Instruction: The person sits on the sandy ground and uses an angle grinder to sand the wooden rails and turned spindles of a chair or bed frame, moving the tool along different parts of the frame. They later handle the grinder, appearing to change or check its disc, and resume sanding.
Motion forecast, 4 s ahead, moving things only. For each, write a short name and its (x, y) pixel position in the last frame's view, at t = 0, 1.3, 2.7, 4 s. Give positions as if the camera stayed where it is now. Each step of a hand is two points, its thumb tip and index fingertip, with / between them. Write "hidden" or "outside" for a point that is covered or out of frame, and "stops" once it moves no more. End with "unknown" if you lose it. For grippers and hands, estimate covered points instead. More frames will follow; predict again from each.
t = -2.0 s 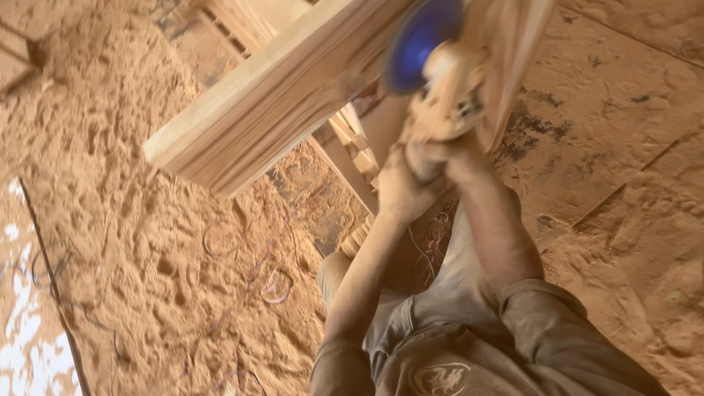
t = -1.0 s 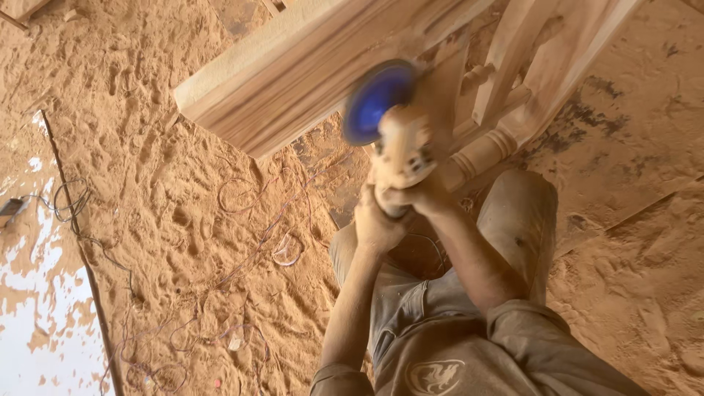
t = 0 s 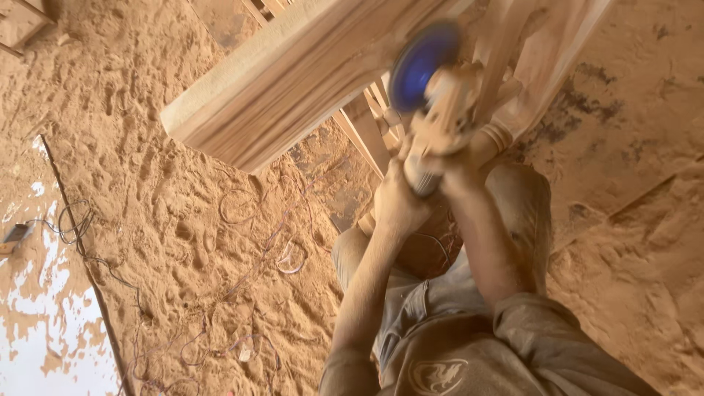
angle grinder with blue disc: (440, 108) (418, 128) (565, 1) outside
left hand: (442, 189)/(404, 159) (434, 204)/(394, 179) (530, 107)/(500, 75) (574, 50)/(552, 23)
right hand: (420, 161)/(417, 123) (404, 182)/(400, 137) (498, 72)/(536, 17) (532, 15)/outside

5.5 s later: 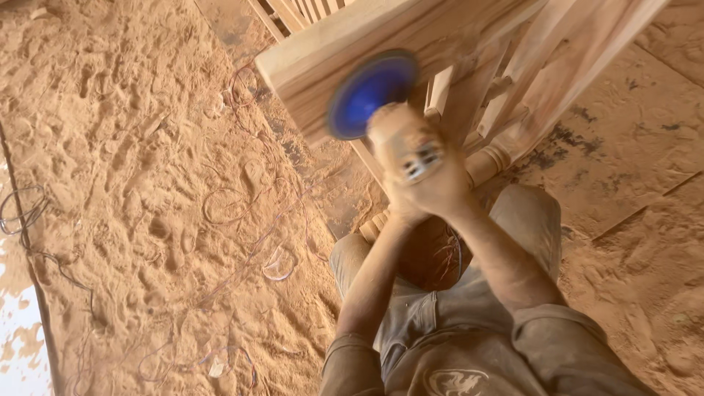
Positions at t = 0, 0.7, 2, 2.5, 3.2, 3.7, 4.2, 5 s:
angle grinder with blue disc: (398, 137) (633, 4) (475, 123) (478, 109) (466, 126) (454, 130) (445, 136) (456, 164)
left hand: (439, 136)/(397, 125) (596, 79)/(561, 44) (433, 208)/(413, 171) (425, 194)/(404, 160) (418, 210)/(399, 169) (407, 217)/(388, 176) (401, 219)/(380, 180) (417, 229)/(399, 188)
right hand: (386, 181)/(410, 132) (576, 45)/(605, 9) (447, 164)/(450, 126) (451, 148)/(443, 121) (440, 160)/(435, 130) (423, 173)/(421, 144) (417, 180)/(415, 150) (440, 182)/(436, 154)

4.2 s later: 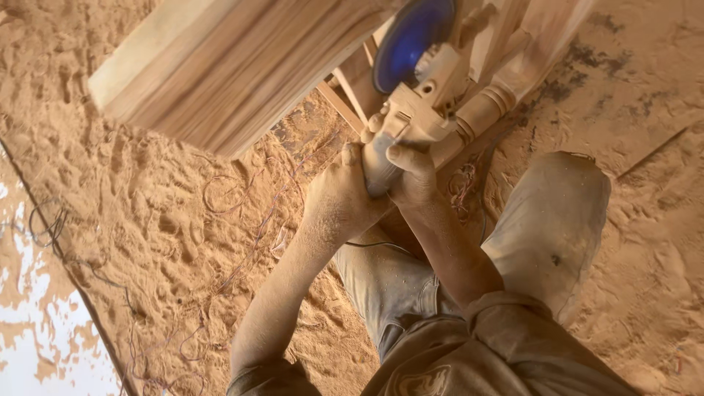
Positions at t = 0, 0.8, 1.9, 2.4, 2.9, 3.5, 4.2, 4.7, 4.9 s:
angle grinder with blue disc: (418, 97) (439, 125) (424, 120) (406, 121) (402, 130) (405, 132) (421, 136) (404, 146) (416, 167)
left hand: (382, 199)/(355, 158) (405, 204)/(381, 161) (391, 204)/(373, 171) (374, 200)/(350, 178) (379, 211)/(351, 178) (386, 212)/(359, 176) (387, 201)/(374, 175) (379, 210)/(359, 185) (393, 219)/(374, 201)
right hand: (389, 156)/(385, 119) (418, 153)/(412, 119) (403, 161)/(397, 128) (390, 168)/(384, 135) (378, 178)/(375, 149) (383, 180)/(379, 147) (406, 171)/(400, 140) (384, 186)/(379, 156) (409, 190)/(406, 170)

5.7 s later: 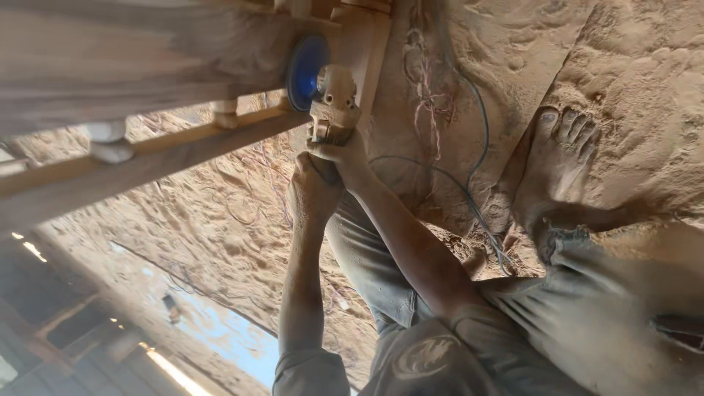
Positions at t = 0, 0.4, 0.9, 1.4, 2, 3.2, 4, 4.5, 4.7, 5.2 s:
angle grinder with blue disc: (330, 101) (348, 69) (320, 94) (341, 81) (346, 88) (362, 89) (355, 106) (344, 112) (339, 119) (348, 101)
left hand: (337, 165)/(311, 160) (358, 138)/(322, 126) (342, 166)/(301, 155) (352, 146)/(318, 135) (359, 153)/(328, 143) (370, 165)/(332, 139) (369, 167)/(337, 150) (347, 171)/(324, 175) (346, 165)/(314, 163) (360, 169)/(330, 166)
right hand: (313, 146)/(315, 127) (330, 103)/(326, 91) (307, 153)/(311, 122) (326, 121)/(331, 94) (331, 124)/(334, 103) (346, 122)/(344, 99) (339, 134)/(331, 124) (324, 151)/(322, 136) (323, 157)/(322, 130) (330, 142)/(326, 128)

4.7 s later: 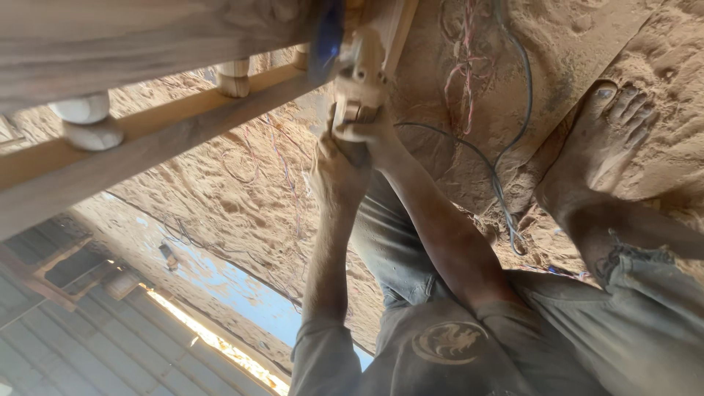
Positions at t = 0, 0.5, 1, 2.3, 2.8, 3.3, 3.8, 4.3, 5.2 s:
angle grinder with blue disc: (359, 79) (370, 57) (376, 46) (355, 37) (350, 43) (343, 64) (352, 69) (299, 83) (352, 41)
left hand: (363, 134)/(326, 128) (377, 138)/(342, 131) (378, 124)/(336, 103) (366, 124)/(328, 105) (366, 130)/(326, 106) (352, 137)/(326, 126) (358, 135)/(329, 130) (326, 162)/(312, 160) (356, 126)/(324, 113)
right hand: (339, 124)/(338, 91) (349, 108)/(344, 90) (358, 95)/(352, 65) (336, 100)/(336, 57) (334, 101)/(335, 58) (322, 121)/(328, 80) (327, 113)/(329, 83) (290, 142)/(300, 99) (325, 97)/(326, 68)

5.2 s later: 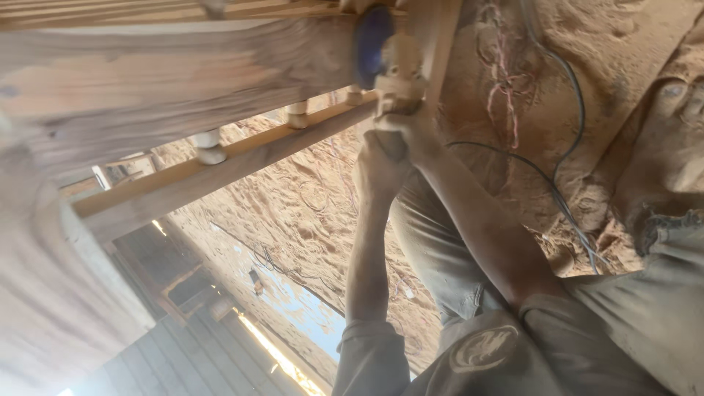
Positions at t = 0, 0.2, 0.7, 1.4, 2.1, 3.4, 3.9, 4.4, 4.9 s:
angle grinder with blue disc: (396, 79) (375, 83) (397, 68) (402, 68) (361, 98) (373, 80) (412, 60) (328, 94) (255, 180)
left hand: (405, 150)/(377, 142) (391, 158)/(361, 148) (405, 150)/(380, 139) (406, 143)/(382, 128) (386, 164)/(361, 160) (398, 143)/(365, 135) (424, 133)/(389, 120) (370, 170)/(334, 154) (331, 216)/(311, 205)
right hand: (373, 126)/(375, 104) (356, 138)/(355, 107) (376, 111)/(377, 85) (379, 112)/(383, 95) (349, 154)/(354, 111) (360, 131)/(372, 92) (392, 108)/(392, 89) (326, 158)/(337, 112) (288, 243)/(286, 179)

